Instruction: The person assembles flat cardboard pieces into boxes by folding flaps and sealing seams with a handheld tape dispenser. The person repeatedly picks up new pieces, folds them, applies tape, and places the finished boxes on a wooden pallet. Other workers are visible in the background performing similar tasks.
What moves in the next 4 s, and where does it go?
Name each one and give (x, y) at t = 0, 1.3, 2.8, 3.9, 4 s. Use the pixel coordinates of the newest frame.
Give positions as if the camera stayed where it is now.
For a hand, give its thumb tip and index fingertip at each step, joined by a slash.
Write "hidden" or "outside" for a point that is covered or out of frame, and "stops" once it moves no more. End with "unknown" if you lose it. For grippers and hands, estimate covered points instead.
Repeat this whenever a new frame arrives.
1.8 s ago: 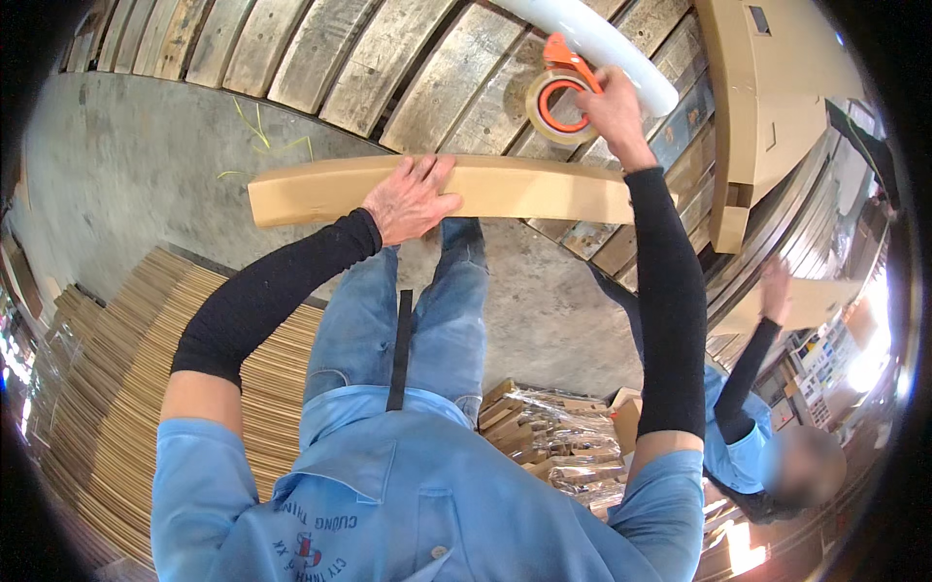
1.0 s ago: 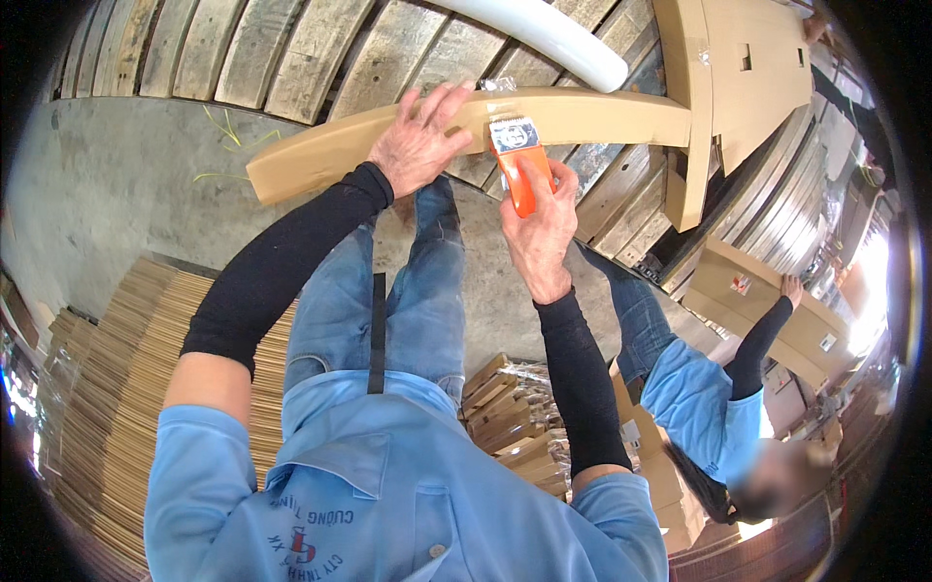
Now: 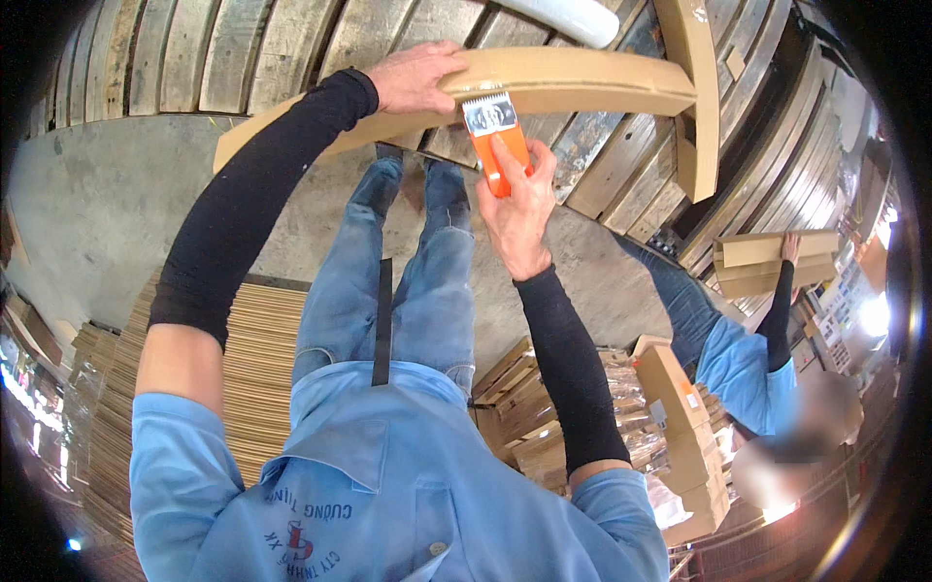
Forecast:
orange tape dispenser: (497, 138) (510, 136) (566, 325) (647, 225) (648, 223)
long cardboard box with square cutouts: (459, 84) (461, 71) (312, 88) outside outside
left hand: (442, 99)/(463, 58) (458, 105)/(468, 67) (277, 96)/(299, 63) (473, 120)/(457, 92) (506, 104)/(493, 76)
right hand: (487, 181)/(497, 139) (492, 156)/(502, 117) (555, 305)/(567, 286) (614, 212)/(621, 193) (615, 212)/(622, 191)

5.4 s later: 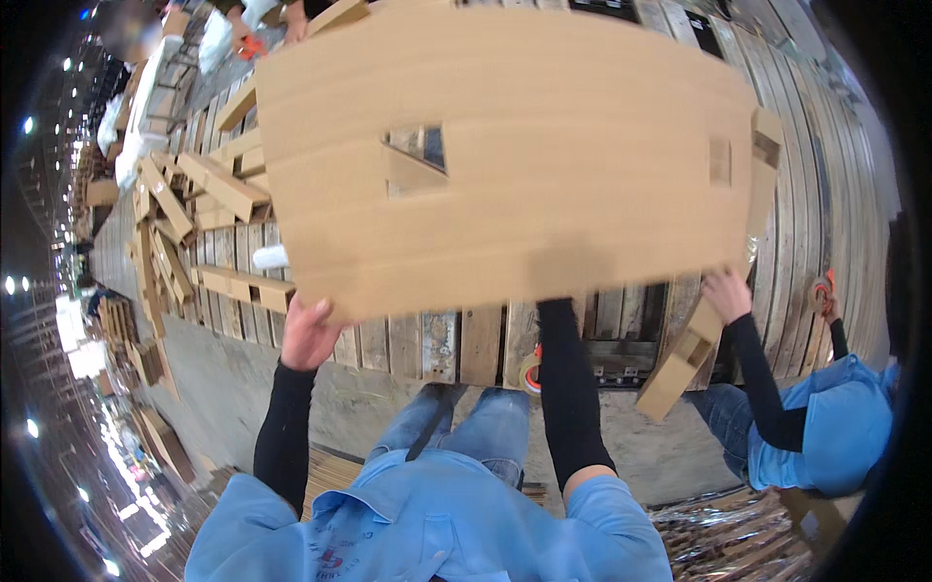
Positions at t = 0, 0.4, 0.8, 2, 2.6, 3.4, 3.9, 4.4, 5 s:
cardboard box blank with square cutouts: (517, 160) (420, 384) (381, 351) (376, 331) (360, 346) (402, 318) (406, 312) (413, 318) (423, 315)
long cardboard box with square cutouts: (732, 269) (732, 269) (732, 269) (654, 293) (375, 172) stops
left hand: (325, 306)/(333, 270) (320, 466)/(329, 453) (310, 402)/(311, 396) (341, 394)/(342, 385) (357, 396)/(359, 390) (392, 356)/(396, 341) (413, 343)/(404, 338) (413, 346)/(410, 342) (421, 348)/(411, 341)
right hand: (520, 251)/(525, 232) (625, 351)/(607, 334) (572, 337)/(566, 318) (628, 334)/(667, 303) (356, 352)/(334, 306) (484, 336)/(498, 324) (456, 286)/(446, 245) (449, 288)/(437, 270) (458, 314)/(462, 281)

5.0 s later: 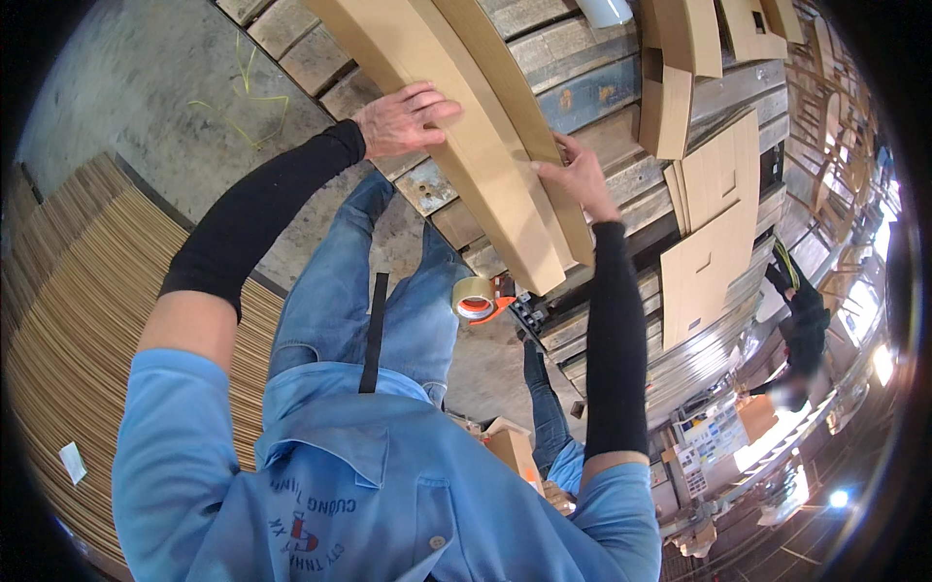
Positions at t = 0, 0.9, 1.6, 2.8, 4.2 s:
orange tape dispenser: (482, 297) (482, 297) (482, 297) (510, 292) (574, 218)
cardboard box blank with square cutouts: (466, 116) (526, 86) (477, 101) (509, 137) (514, 142)
left hand: (425, 146)/(430, 132) (474, 79)/(485, 73) (437, 150)/(443, 143) (482, 160)/(481, 140) (510, 156)/(542, 148)
right hand: (524, 171)/(540, 135) (547, 141)/(581, 92) (542, 155)/(525, 121) (506, 298)/(512, 283) (550, 218)/(562, 185)

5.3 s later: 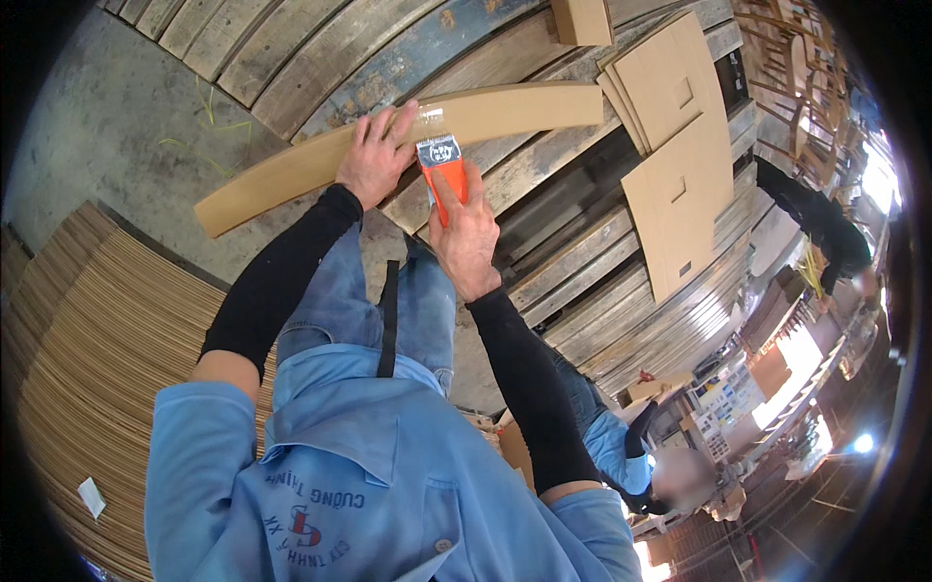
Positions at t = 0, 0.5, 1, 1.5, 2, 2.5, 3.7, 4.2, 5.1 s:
orange tape dispenser: (443, 172) (451, 185) (437, 135) (444, 180) (444, 123) (441, 117) (579, 323) (568, 329) (594, 335)
cardboard box blank with square cutouts: (408, 131) (413, 113) (397, 97) (397, 89) (395, 83) (400, 63) outside stops
cardboard box blank with square cutouts: (663, 84) (663, 84) (663, 84) (663, 84) (663, 84) (663, 84) (663, 84) (676, 146) (614, 198)
stack of flat cardboard sheets: (629, 109) (629, 109) (629, 109) (629, 109) (629, 109) (629, 109) (629, 109) (629, 109) (598, 199)
left hand: (406, 153)/(400, 145) (407, 136)/(403, 122) (397, 120)/(403, 92) (404, 116)/(404, 83) (437, 94)/(444, 66) (421, 67)/(444, 49) (497, 114)/(505, 73) (597, 113)/(625, 109) (500, 65)/(479, 39)
right hand: (440, 210)/(436, 169) (448, 221)/(445, 184) (431, 167)/(428, 130) (436, 208)/(437, 174) (427, 151)/(430, 136) (441, 139)/(442, 118) (574, 331)/(582, 328) (567, 334)/(572, 333) (605, 274)/(609, 275)

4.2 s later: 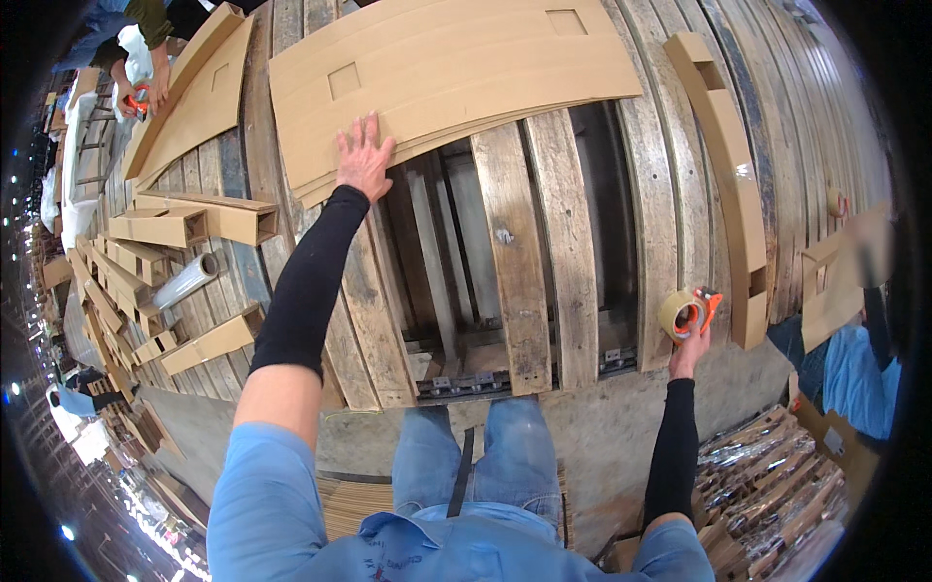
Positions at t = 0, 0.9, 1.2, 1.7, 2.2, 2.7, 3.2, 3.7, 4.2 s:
cardboard box blank with square cutouts: (451, 70) (446, 211) (438, 255) (448, 303) (450, 314) (439, 302) (427, 292) (427, 315) (423, 331)
stack of flat cardboard sheets: (451, 128) (456, 232) (447, 199) stops
left hand: (382, 179)/(384, 143) (306, 267)/(289, 269) (302, 304)/(282, 306) (317, 350)/(302, 348) (437, 346)/(442, 323) (459, 306)/(453, 302) (463, 307)/(459, 300) (466, 314)/(464, 309) (460, 306)/(459, 292)
right hand: (690, 321)/(701, 309) (615, 240)/(638, 226) (634, 271)/(662, 242) (542, 337)/(519, 312) (541, 312)/(543, 296) (510, 256)/(500, 222) (507, 226)/(486, 191) (506, 281)/(487, 258) (516, 299)/(488, 280)

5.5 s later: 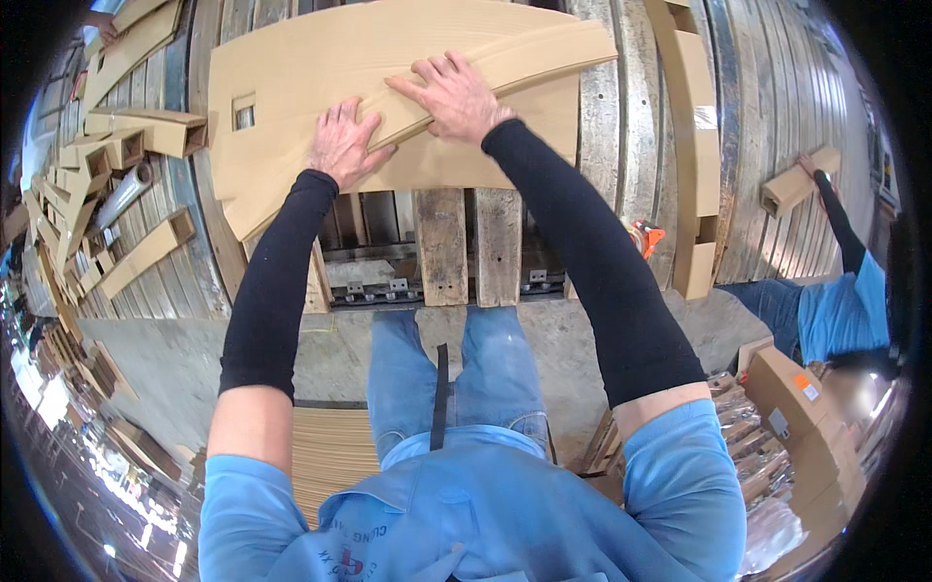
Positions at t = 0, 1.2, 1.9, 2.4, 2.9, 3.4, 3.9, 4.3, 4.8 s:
orange tape dispenser: (645, 239) (457, 102) (465, 158) (449, 141) (401, 97) (437, 135) (427, 133) (627, 224) (644, 224)
cardboard box blank with square cutouts: (415, 105) (390, 118) (389, 117) (397, 124) (377, 105) (375, 107) (383, 104) (339, 201) (130, 214)
left hand: (388, 147)/(373, 120) (402, 136)/(385, 111) (408, 132)/(396, 106) (401, 131)/(427, 82) (391, 113)/(376, 80) (408, 115)/(384, 87) (419, 99)/(406, 69) (317, 228)/(312, 208) (160, 239)/(134, 226)
right hand: (433, 118)/(391, 77) (459, 125)/(446, 73) (459, 183)/(445, 151) (446, 173)/(431, 140) (401, 124)/(387, 97) (436, 163)/(423, 137) (429, 145)/(420, 131) (626, 236)/(632, 207) (645, 236)/(649, 214)

